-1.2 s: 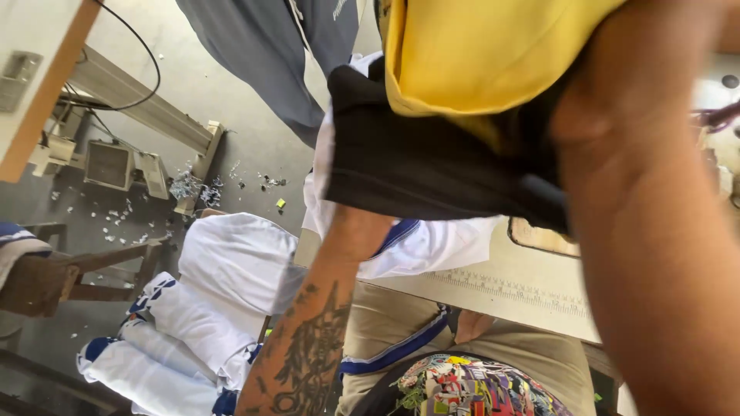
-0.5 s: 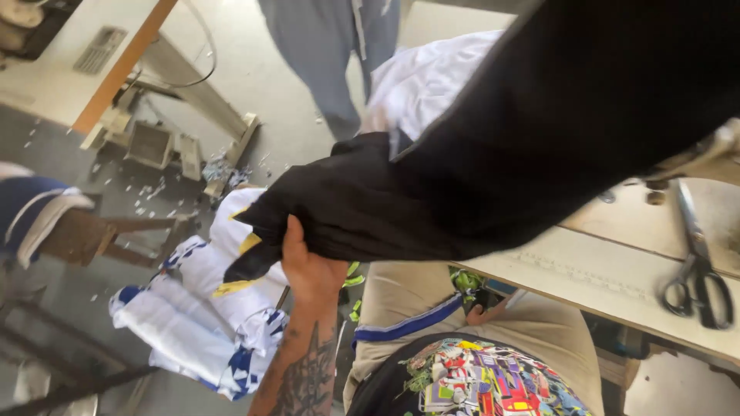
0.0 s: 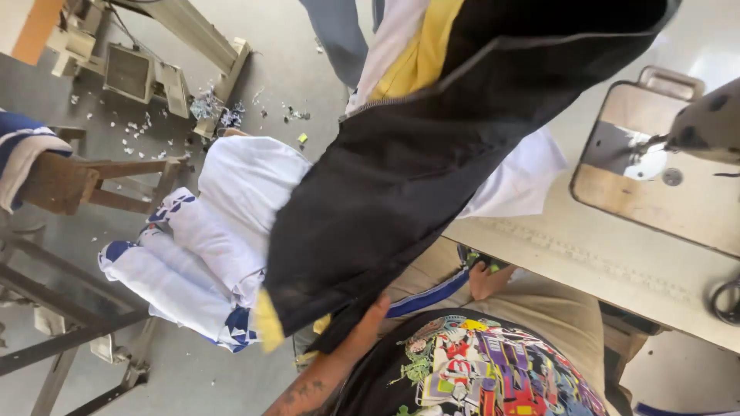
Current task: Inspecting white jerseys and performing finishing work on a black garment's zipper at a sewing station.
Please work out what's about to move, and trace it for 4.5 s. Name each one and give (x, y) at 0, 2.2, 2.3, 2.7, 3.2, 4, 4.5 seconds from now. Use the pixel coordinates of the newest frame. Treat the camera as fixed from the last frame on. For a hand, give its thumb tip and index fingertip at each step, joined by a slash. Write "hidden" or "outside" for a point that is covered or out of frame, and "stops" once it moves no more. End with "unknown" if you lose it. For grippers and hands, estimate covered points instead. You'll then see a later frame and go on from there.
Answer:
black garment with yellow trim: (410, 173) (537, 160) (540, 155) (537, 146) (526, 169) (545, 149) (562, 115)
large black-handled scissors: (728, 296) hidden hidden (726, 219) (693, 264) (651, 197) (640, 167)
left hand: (388, 299)/(378, 270) (498, 173)/(479, 150) (510, 165)/(488, 140) (518, 121)/(509, 143) (465, 191)/(462, 175) (531, 129)/(528, 136) (539, 96)/(536, 108)
right hand: (554, 84)/(523, 69) (714, 220)/outside (717, 219)/outside (720, 213)/(736, 214) (705, 282)/(695, 255) (573, 161)/(574, 164) (552, 138)/(557, 143)

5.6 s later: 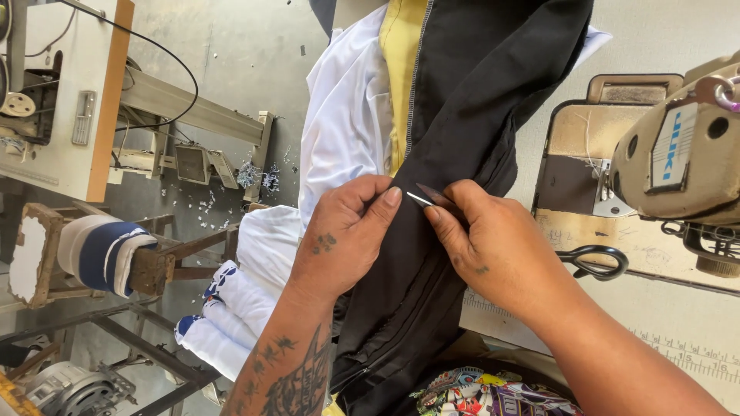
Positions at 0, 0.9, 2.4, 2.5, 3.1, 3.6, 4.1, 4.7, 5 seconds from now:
large black-handled scissors: (524, 232) (496, 238) (521, 239) stops
left hand: (394, 188)/(396, 213) (392, 195)/(386, 222) (399, 195)/(410, 207) (399, 194)/(410, 208) (400, 195)/(412, 211) (400, 195)/(411, 214) (400, 197)/(406, 219) (397, 194)/(410, 211) (399, 196)/(416, 209)
right hand: (432, 213)/(455, 222) (430, 218)/(449, 238) (445, 219)/(459, 221) stops

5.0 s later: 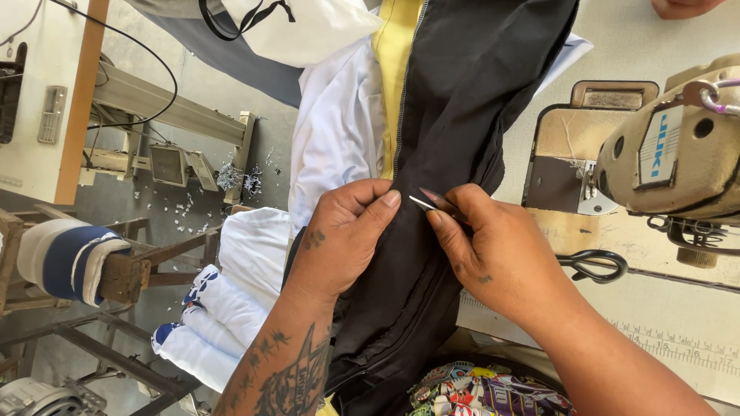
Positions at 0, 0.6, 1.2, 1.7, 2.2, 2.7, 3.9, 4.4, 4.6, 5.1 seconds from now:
black garment with yellow trim: (425, 185) (426, 184) (436, 186) (410, 187) (391, 177) (386, 201) (421, 195) (404, 212) (411, 211) (417, 212)
large black-handled scissors: (523, 235) (527, 234) (730, 313) (703, 355) stops
left hand: (396, 194)/(412, 207) (395, 194)/(406, 211) (399, 194)/(408, 209) (392, 197)/(393, 226) (371, 195)/(391, 218) (373, 222)/(366, 220) (403, 247)/(393, 247) (428, 243)/(451, 265) (435, 247)/(458, 261) (435, 236)/(460, 258)
right hand: (436, 218)/(453, 218) (446, 215)/(462, 222) (655, 310)/(632, 262) (416, 229)/(430, 215) (389, 205)/(409, 210) (394, 176)/(396, 176) (418, 227)/(432, 234) (437, 251)/(430, 260) (449, 266)/(441, 277) (464, 230)/(442, 245)

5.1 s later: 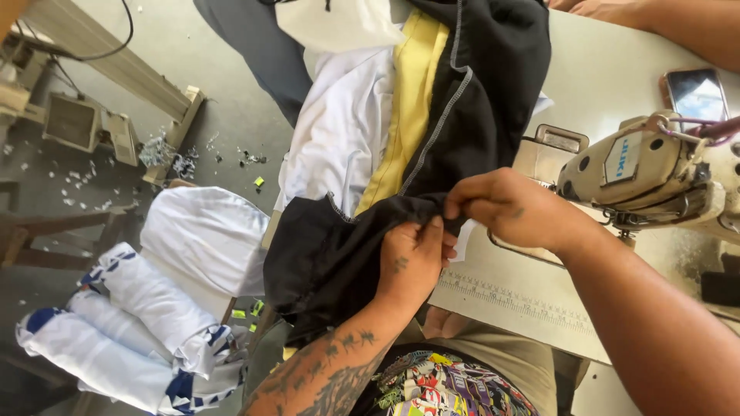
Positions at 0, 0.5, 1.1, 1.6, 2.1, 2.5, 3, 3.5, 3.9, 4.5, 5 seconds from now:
black garment with yellow trim: (428, 191) (446, 180) (410, 185) (403, 172) (400, 165) (413, 156) (417, 158) (416, 155) (405, 165) (424, 165) (439, 164)
left hand: (436, 215)/(455, 235) (472, 266)/(450, 263) (364, 191)/(354, 180) (360, 163)/(361, 174) (365, 165)/(346, 197) (384, 168)/(373, 197) (376, 161)/(351, 193) (381, 156)/(391, 155) (360, 174)/(356, 160) (382, 182)/(374, 176) (390, 180)/(389, 222)
right hand: (472, 207)/(448, 219) (491, 193)/(469, 209) (450, 140)/(437, 129) (427, 119)/(415, 127) (412, 158)/(405, 148) (407, 166)/(408, 170) (440, 154)/(435, 157) (403, 147)/(407, 156) (418, 109)/(375, 111) (465, 178)/(461, 177) (433, 188)/(440, 175)

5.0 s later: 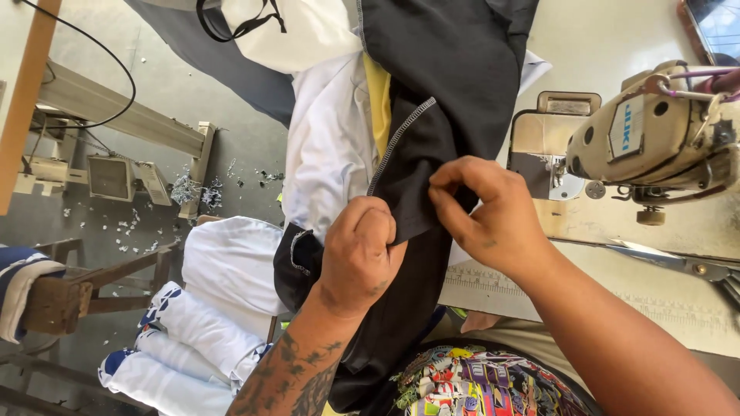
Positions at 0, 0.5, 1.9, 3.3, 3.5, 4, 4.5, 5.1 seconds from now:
black garment with yellow trim: (425, 179) (430, 180) (399, 179) (395, 181) (391, 178) (378, 171) (387, 152) (411, 148)
left hand: (377, 207)/(382, 251) (381, 210)/(389, 252) (390, 213)/(391, 208) (382, 196)/(370, 222) (381, 192)/(404, 184) (330, 200)/(349, 175) (382, 167)/(350, 184) (393, 168)/(386, 212)
right hand: (426, 203)/(431, 189) (419, 215)/(420, 214) (429, 120)/(420, 110) (438, 159)/(436, 165) (424, 190)/(409, 199) (414, 122)/(361, 106) (411, 121)/(412, 131) (426, 174)/(434, 159)

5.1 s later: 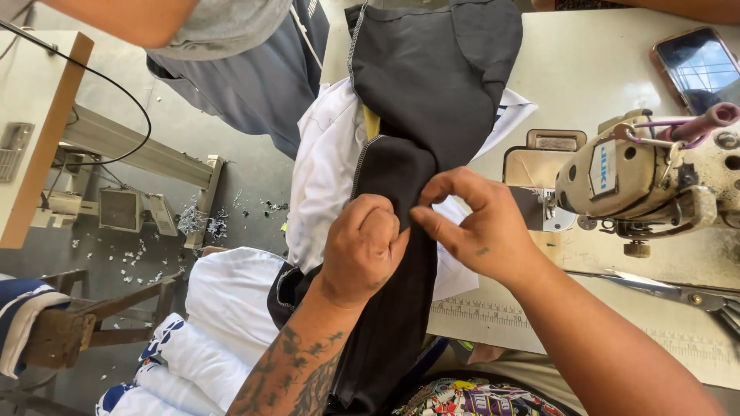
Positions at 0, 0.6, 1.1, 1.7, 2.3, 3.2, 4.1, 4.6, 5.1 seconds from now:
black garment with yellow trim: (407, 185) (416, 184) (408, 192) (391, 261) (415, 251) (418, 249) (414, 277) (416, 277) (442, 277)
left hand: (391, 203)/(385, 245) (401, 203)/(396, 242) (385, 202)/(373, 236) (359, 280)/(360, 260) (373, 289)/(407, 254) (381, 315)/(417, 257) (388, 321)/(368, 308) (428, 238)/(425, 227) (404, 264)/(397, 258)
right hand: (422, 209)/(429, 194) (424, 211)/(424, 215) (453, 188)/(464, 194) (449, 137)/(417, 144) (477, 105)/(439, 106) (477, 238)/(471, 236) (426, 243)/(408, 237) (505, 136)/(474, 131) (489, 116)/(479, 123)

